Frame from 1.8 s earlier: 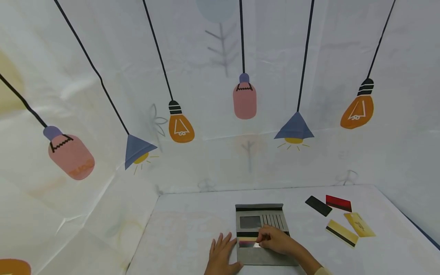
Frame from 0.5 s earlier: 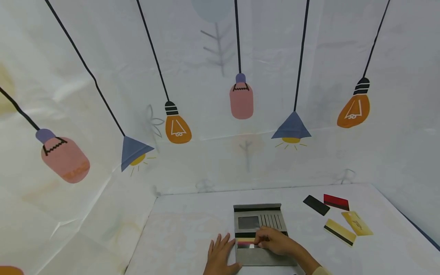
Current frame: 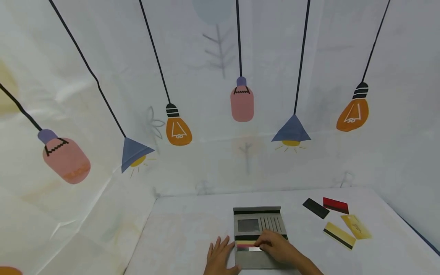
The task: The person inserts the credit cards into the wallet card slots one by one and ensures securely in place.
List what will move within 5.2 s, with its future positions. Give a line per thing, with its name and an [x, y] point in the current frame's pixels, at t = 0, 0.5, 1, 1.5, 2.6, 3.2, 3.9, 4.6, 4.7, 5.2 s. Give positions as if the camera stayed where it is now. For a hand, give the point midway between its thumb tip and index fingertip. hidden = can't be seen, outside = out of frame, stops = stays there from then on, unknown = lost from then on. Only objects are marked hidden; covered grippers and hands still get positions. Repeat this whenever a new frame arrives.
gold card with printed design: [356, 227] [356, 227] [356, 227] hidden [359, 226] [337, 220] [295, 229] [279, 231] [278, 230] [274, 229]
left hand: [239, 262] [239, 261] [239, 262] [239, 262] [238, 259] stops
right hand: [259, 250] [283, 239] [333, 227] unknown

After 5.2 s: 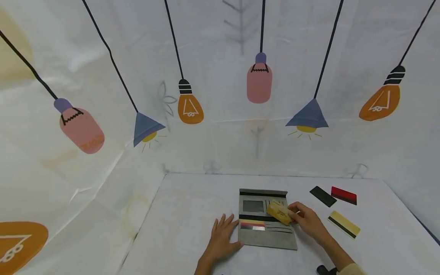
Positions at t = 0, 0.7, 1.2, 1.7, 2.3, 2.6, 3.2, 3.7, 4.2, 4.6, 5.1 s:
gold card with printed design: [280, 212] [273, 212] [272, 214] [276, 217] [279, 218] [279, 218] [279, 220] [279, 219] [278, 221] stops
right hand: [290, 214] [283, 214] [281, 216] [285, 217] [288, 219] [288, 219] [286, 220] [286, 217] [285, 217] [284, 219] [285, 221]

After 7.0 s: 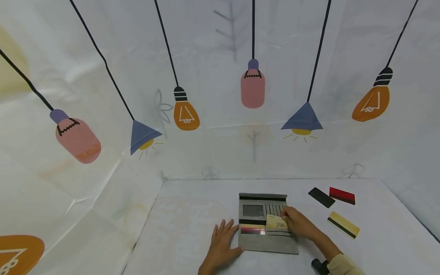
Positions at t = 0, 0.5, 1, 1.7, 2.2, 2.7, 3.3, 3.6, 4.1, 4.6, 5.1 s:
right hand: [285, 220] [284, 220] [285, 218] [283, 221] [282, 225] [283, 229] stops

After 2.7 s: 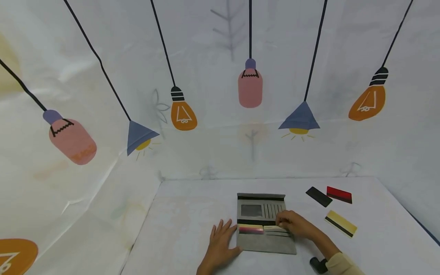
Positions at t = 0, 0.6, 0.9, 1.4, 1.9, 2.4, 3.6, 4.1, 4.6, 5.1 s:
right hand: [281, 229] [281, 231] [281, 228] [281, 228] [281, 229] [281, 229] [289, 221] [324, 216] unknown

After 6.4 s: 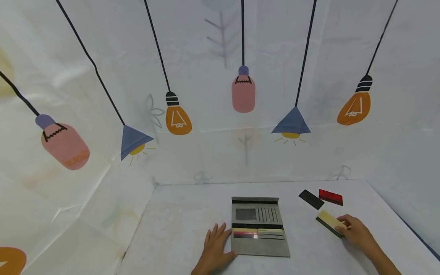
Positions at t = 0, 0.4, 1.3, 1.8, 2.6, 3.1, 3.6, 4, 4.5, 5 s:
gold card with black stripe: [331, 224] [327, 224] [313, 221] [307, 220] [288, 219] [277, 220] [271, 218] [263, 218] [262, 222] [266, 224]
left hand: [235, 246] [237, 239] [237, 234] stops
right hand: [341, 227] [336, 226] [321, 223] [316, 222] [297, 219] [286, 220] [279, 220] [271, 220] [269, 223] [273, 225]

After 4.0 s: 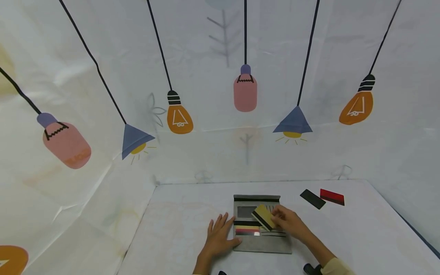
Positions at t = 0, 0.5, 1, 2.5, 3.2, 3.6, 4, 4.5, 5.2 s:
gold card with black stripe: [265, 218] [264, 221] [268, 224] [273, 225] stops

